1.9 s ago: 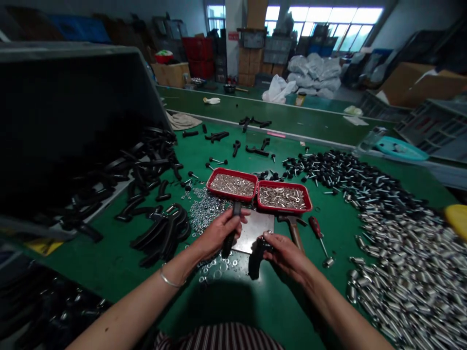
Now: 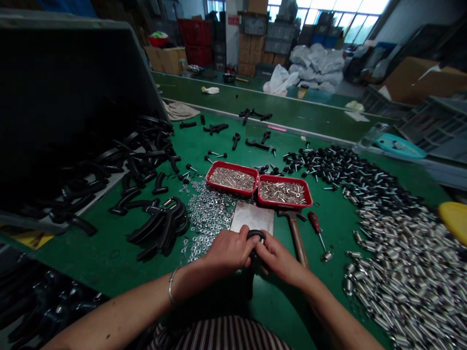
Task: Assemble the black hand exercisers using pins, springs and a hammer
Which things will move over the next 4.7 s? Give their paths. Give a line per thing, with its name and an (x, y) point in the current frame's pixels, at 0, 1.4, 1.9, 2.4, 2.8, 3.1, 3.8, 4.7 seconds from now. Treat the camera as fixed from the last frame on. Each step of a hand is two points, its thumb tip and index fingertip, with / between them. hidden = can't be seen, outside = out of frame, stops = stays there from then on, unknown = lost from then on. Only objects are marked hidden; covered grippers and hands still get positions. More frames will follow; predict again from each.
black hand exerciser with spring: (255, 248) (256, 230) (256, 230) (259, 230) (260, 231) (259, 233) (246, 217) (248, 227)
black plastic exerciser handle: (249, 272) (245, 237) (245, 237) hidden hidden hidden hidden hidden
claw hammer with wooden handle: (298, 242) (298, 242) (298, 242) (305, 264) (299, 247) (284, 244) (293, 277) (293, 277)
red-handled screwdriver: (317, 227) (317, 227) (317, 227) (317, 227) (317, 227) (317, 227) (314, 221) (287, 206)
left hand: (253, 249)/(251, 239) (274, 189)/(273, 190) (255, 217)/(253, 218) (259, 221)/(256, 222) (260, 228)/(260, 226) (254, 237)/(257, 210) (241, 213)/(241, 202) (244, 230)/(243, 216)
right hand: (251, 241)/(247, 243) (282, 221)/(282, 222) (273, 221)/(273, 225) (295, 239)/(301, 238) (297, 250)/(290, 235) (285, 247)/(278, 230) (312, 226)/(319, 229) (279, 205)/(281, 206)

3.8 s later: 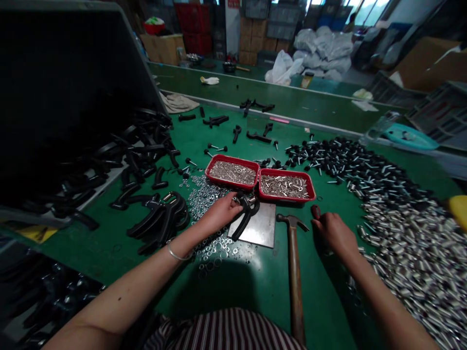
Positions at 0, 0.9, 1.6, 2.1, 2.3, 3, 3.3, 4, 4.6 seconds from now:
black hand exerciser with spring: (246, 211) (249, 221) (247, 219) (211, 199) (209, 217) (235, 227) (238, 230) (251, 222) (253, 217)
red-handled screwdriver: (317, 215) (288, 200) (298, 197) (334, 230) stops
left hand: (241, 207)/(242, 196) (244, 224)/(243, 210) (241, 228)/(236, 224) (209, 209)/(212, 204) (210, 216)/(211, 215) (236, 236)/(246, 234) (241, 239)/(250, 236) (242, 231)/(241, 232) (266, 234)/(250, 211)
right hand: (315, 220)/(322, 223) (280, 199)/(283, 200) (295, 205)/(301, 207) (246, 214)/(244, 212) (246, 209)/(241, 209) (261, 215)/(260, 217) (256, 218)/(254, 223) (285, 225)/(279, 219) (277, 217)/(271, 213)

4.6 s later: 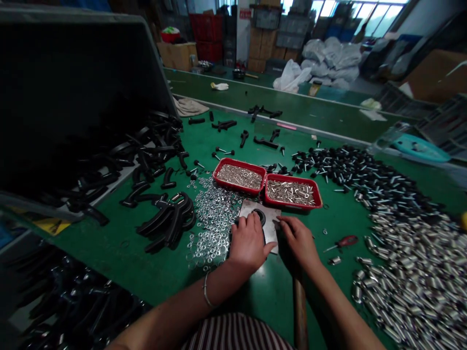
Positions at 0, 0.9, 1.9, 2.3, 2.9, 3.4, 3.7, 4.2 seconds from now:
black hand exerciser with spring: (258, 222) (236, 228) (243, 237) (244, 241) (240, 236) (242, 238) (243, 240) (246, 242)
small metal pin: hidden hidden (258, 216) (254, 225) hidden hidden hidden hidden
left hand: (271, 240)/(255, 216) (234, 224)/(242, 214) (237, 228)/(253, 229) (237, 232)/(253, 233) (232, 226)/(246, 226) (238, 238)/(244, 230) (237, 234)/(246, 231) (238, 232)/(249, 233)
right hand: (283, 223)/(276, 218) (275, 188)/(275, 190) (263, 212)/(263, 216) (260, 218)/(259, 220) (264, 218)/(263, 219) (254, 229)/(254, 234) (253, 231)/(255, 236) (250, 235)/(253, 239)

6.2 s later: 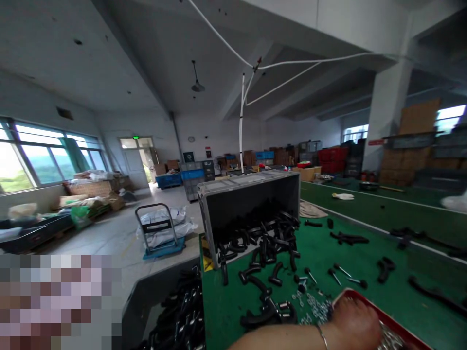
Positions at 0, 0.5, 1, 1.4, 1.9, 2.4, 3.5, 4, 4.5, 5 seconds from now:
left hand: (377, 328)/(366, 319) (372, 320)/(370, 320) (356, 314)/(371, 327) outside outside outside outside outside outside outside

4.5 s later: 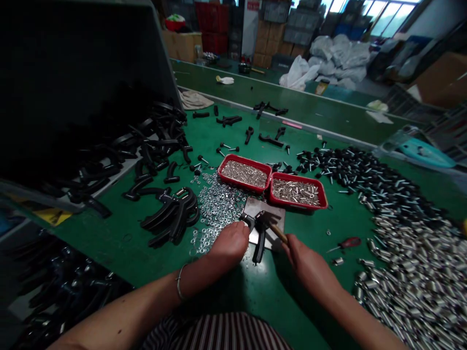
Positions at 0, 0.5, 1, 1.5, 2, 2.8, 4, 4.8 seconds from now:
black hand exerciser with spring: (258, 230) (256, 231) (257, 229) (257, 229) (258, 229) (263, 229) (156, 205) hidden
claw hammer with wooden handle: (287, 243) (295, 247) (308, 266) (309, 267) (311, 269) (309, 228) (309, 250) (295, 261)
stack of black hand exercisers: (174, 215) (174, 215) (174, 215) (174, 215) (174, 215) (174, 215) (174, 215) (164, 209)
left hand: (245, 238)/(244, 239) (249, 220)/(243, 220) (233, 166)/(234, 165) (259, 205)/(259, 207) (262, 208)/(261, 210) (257, 231)/(260, 227) (154, 211)/(155, 208) (152, 217)/(162, 218)
right hand: (286, 245)/(285, 246) (292, 245)/(287, 250) (300, 256)/(296, 251) (299, 254)/(295, 250) (300, 256)/(295, 251) (298, 230)/(293, 234) (286, 255)/(283, 241) (165, 221)/(175, 203)

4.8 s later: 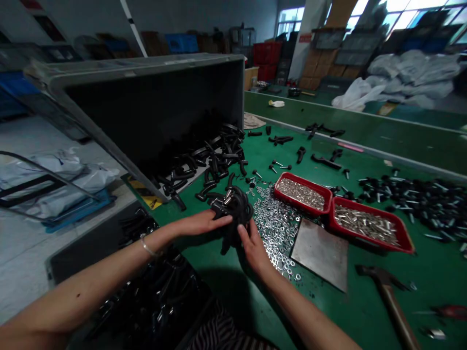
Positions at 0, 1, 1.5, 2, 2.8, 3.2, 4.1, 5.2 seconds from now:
stack of black hand exercisers: (233, 214) (193, 254) (70, 266) (117, 254) (125, 265) (97, 274) hidden hidden
left hand: (231, 219)/(230, 221) (203, 273)/(208, 261) (64, 283)/(74, 272) (107, 272)/(108, 266) (103, 288)/(114, 265) (150, 239)/(161, 232) (259, 222)/(260, 216) (262, 226)/(260, 223)
right hand: (241, 225)/(243, 210) (200, 220)/(199, 226) (147, 289)/(154, 291) (141, 278)/(140, 283) (139, 324)/(119, 331) unknown

